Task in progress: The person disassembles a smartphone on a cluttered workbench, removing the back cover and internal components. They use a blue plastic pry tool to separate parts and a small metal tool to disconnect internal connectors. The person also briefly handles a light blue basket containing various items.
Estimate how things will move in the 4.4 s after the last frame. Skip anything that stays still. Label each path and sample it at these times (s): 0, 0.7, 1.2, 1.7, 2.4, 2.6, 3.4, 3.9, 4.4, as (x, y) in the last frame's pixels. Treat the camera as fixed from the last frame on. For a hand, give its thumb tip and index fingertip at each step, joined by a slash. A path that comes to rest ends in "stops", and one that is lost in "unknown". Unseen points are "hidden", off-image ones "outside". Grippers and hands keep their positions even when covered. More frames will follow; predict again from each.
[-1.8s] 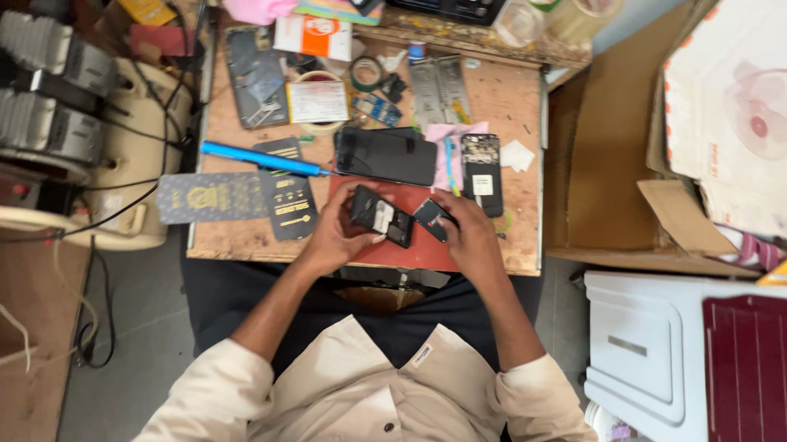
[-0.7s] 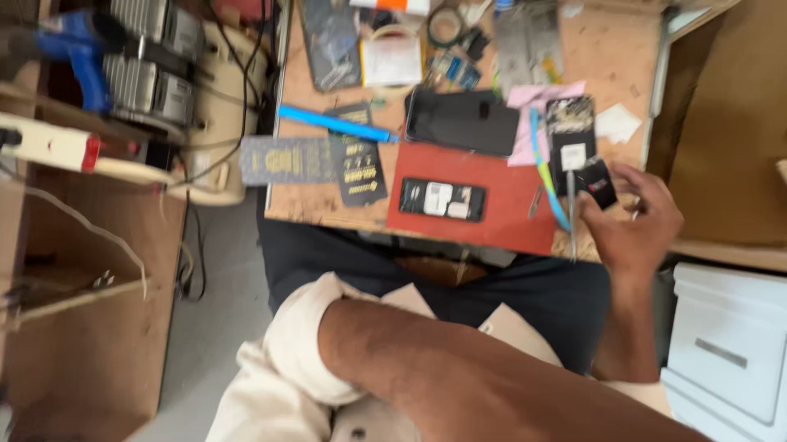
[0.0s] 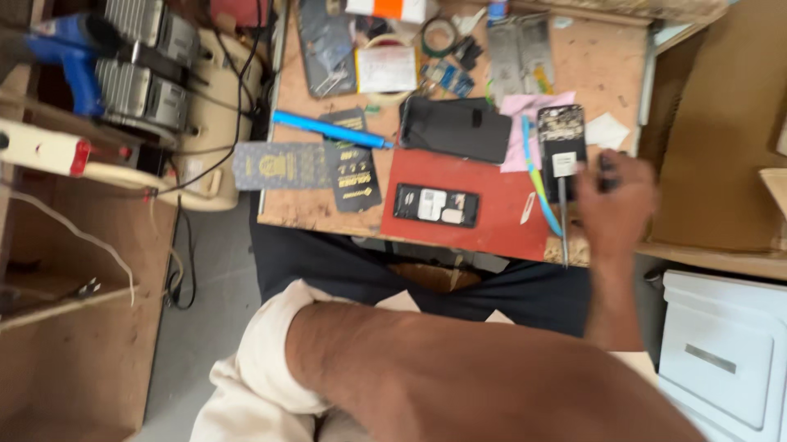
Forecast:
opened smartphone chassis with white label: (563, 152) (615, 69) (607, 65) stops
black smartphone with glossy screen: (456, 129) (456, 129) (456, 129) (458, 137) (419, 99) (419, 97) (397, 83) (416, 93) (450, 117)
matte black phone back cover: (467, 104) (467, 104) (467, 104) (467, 104) (467, 104) (467, 104) (527, 107) (646, 41) (639, 65)
blue and green toothbrush: (536, 177) (536, 177) (536, 177) (559, 156) (654, 75) (640, 73) (615, 93) stops
small pink cloth: (526, 125) (526, 125) (526, 125) (532, 133) (592, 113) (625, 62) (606, 78) stops
metal tweezers: (563, 221) (563, 221) (561, 229) (568, 214) (577, 192) stops
left hand: outside (414, 232)/(415, 208) (417, 217)/(421, 170) (442, 168)/(461, 100) (402, 143)/(393, 57) (402, 147)/(390, 63) (385, 131)/(367, 48) (403, 138)/(388, 58) (423, 158)/(424, 85)
right hand: (582, 169)/(602, 152) (633, 52)/(647, 34) (551, 218)/(566, 224) (527, 177)/(538, 166) (617, 81)/(631, 85) (611, 76)/(625, 69) (522, 126)/(528, 105) (600, 72)/(628, 41) (514, 130)/(522, 85)

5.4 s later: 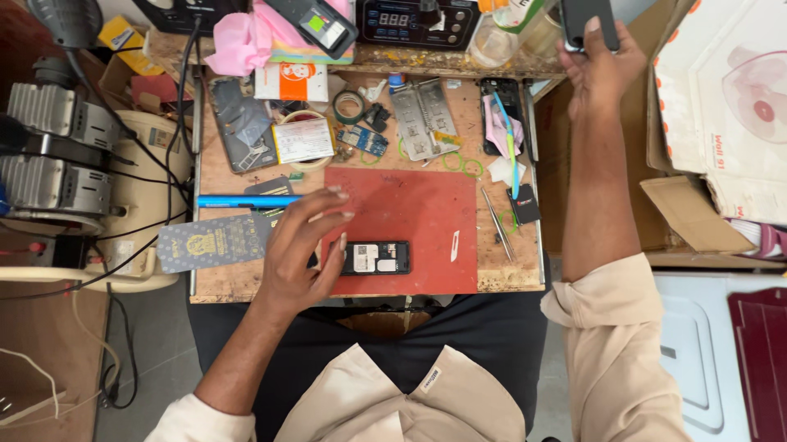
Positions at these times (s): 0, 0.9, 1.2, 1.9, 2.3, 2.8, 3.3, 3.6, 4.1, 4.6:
small black phone with open back: (371, 258) (371, 258) (371, 258) (396, 256) stops
blue pen-shaped screwdriver: (253, 201) (263, 192) (331, 213) (462, 223) (367, 253) (300, 276) (302, 282) (346, 255) (426, 227) (429, 233)
left hand: (341, 235)/(344, 214) (244, 200)/(257, 176) (320, 222)/(340, 194) (371, 271)/(365, 231) (369, 278)/(360, 220) (372, 278)/(360, 220) (372, 279)/(363, 223) (371, 278)/(364, 226) (372, 261)/(364, 253) (366, 240)/(366, 237)
right hand: outside (519, 137)/(509, 121) (384, 231)/(376, 181) (470, 214)/(550, 178) (400, 238)/(429, 205) (371, 257)/(379, 231) (363, 266)/(374, 237) (400, 228)/(424, 190) (466, 205)/(504, 177) (467, 218)/(496, 199)

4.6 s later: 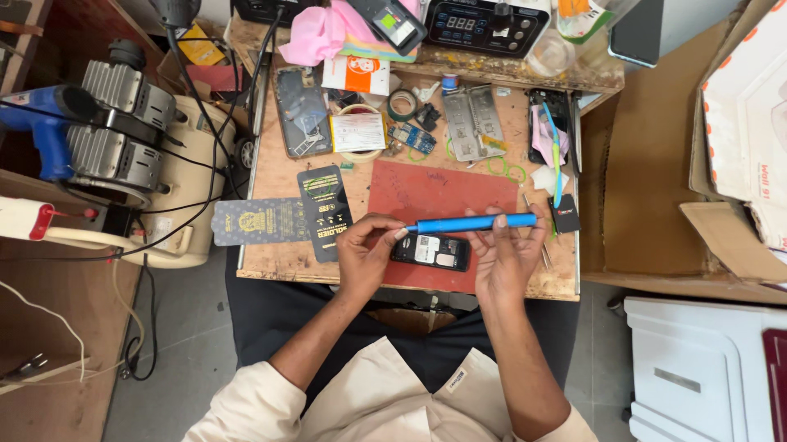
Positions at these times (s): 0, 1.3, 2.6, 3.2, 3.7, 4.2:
blue pen-shaped screwdriver: (475, 223) (519, 236) (476, 211) (442, 182) (444, 183) (443, 172)
left hand: (401, 230)/(401, 227) (356, 230)/(353, 224) (363, 194)/(359, 189) stops
right hand: (502, 218)/(530, 203) (523, 208)/(556, 173) (461, 195)/(471, 158) (438, 193)/(433, 152) (441, 194)/(437, 154) (436, 184)/(435, 147)

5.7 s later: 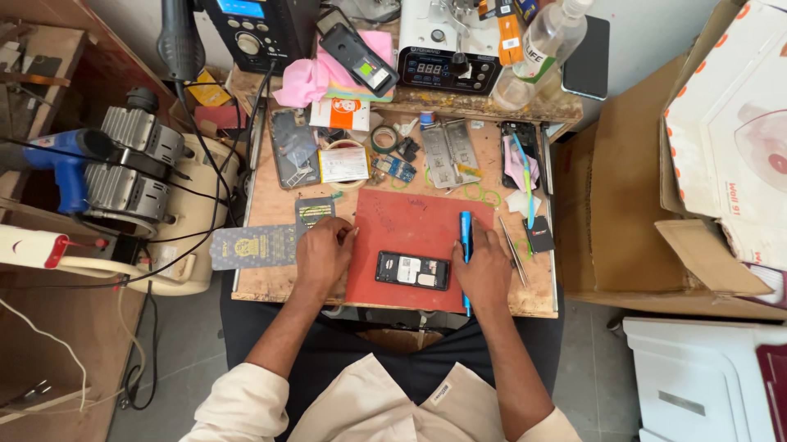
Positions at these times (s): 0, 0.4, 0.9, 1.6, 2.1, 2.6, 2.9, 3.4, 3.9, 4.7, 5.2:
left hand: (358, 227)/(351, 227) (354, 229)/(350, 227) (354, 228)/(349, 227) (351, 230)/(349, 227) (347, 233)/(346, 227) (350, 234)/(349, 228) (346, 235)/(342, 237) (348, 248)/(343, 251) (337, 263)/(341, 254) (333, 241)/(343, 229) (355, 244)/(352, 242)

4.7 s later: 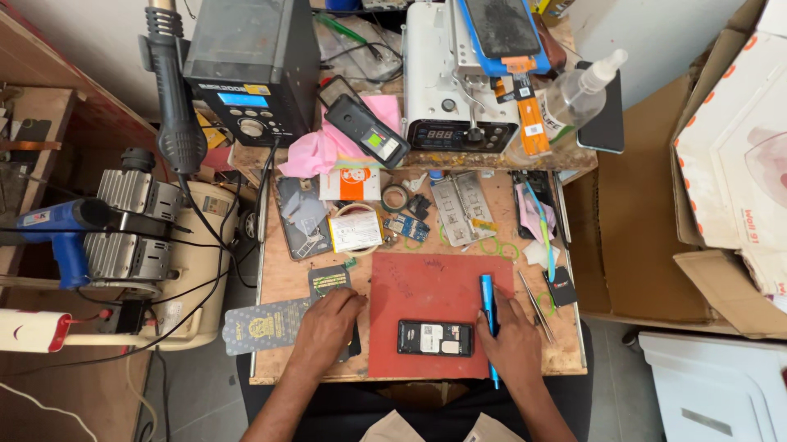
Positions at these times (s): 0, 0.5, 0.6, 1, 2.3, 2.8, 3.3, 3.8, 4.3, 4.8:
blue pen-shaped screwdriver: (489, 324) (504, 331) (509, 335) (513, 335) (459, 345) stops
light blue plastic basket: hidden hidden hidden hidden outside outside outside outside (306, 414) (317, 418)
left hand: (352, 313)/(362, 300) (375, 317)/(373, 315) (377, 321)/(374, 318) (378, 319)/(376, 312) (77, 278)/(48, 277) unknown
right hand: (480, 313)/(495, 288) (480, 316)/(493, 287) (480, 318)/(494, 289) (480, 311)/(493, 283) (422, 325)/(410, 298) unknown

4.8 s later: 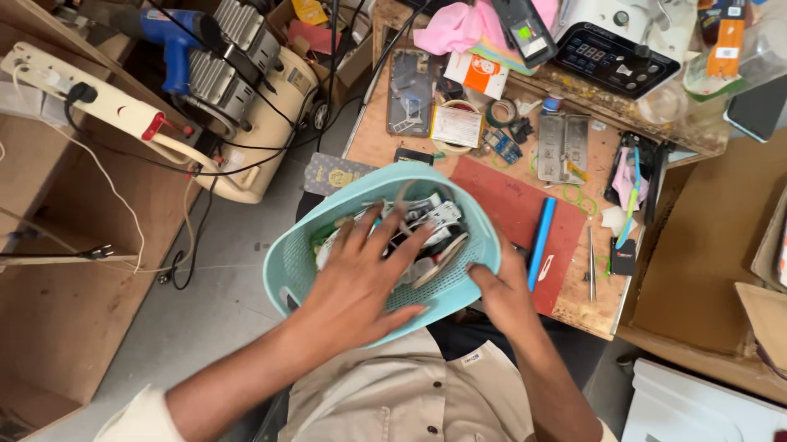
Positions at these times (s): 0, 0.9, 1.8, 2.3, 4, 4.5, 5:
light blue plastic basket: (384, 252) (388, 263) (380, 269) (379, 272) hidden hidden hidden
black screwdriver with purple tip: hidden hidden hidden hidden (290, 188) (310, 213) (385, 192)
thin white tape ring: (424, 211) (333, 222) (406, 235) (406, 235) hidden hidden hidden
left hand: (412, 309)/(417, 237) (317, 262)/(319, 253) (410, 288)/(406, 294) (435, 270)/(422, 266) (272, 172)/(274, 159) (302, 202)/(300, 183) (389, 205)/(387, 183)
right hand: (474, 270)/(477, 213) (462, 285)/(461, 221) (451, 288)/(451, 229) (449, 291)/(451, 231) unknown

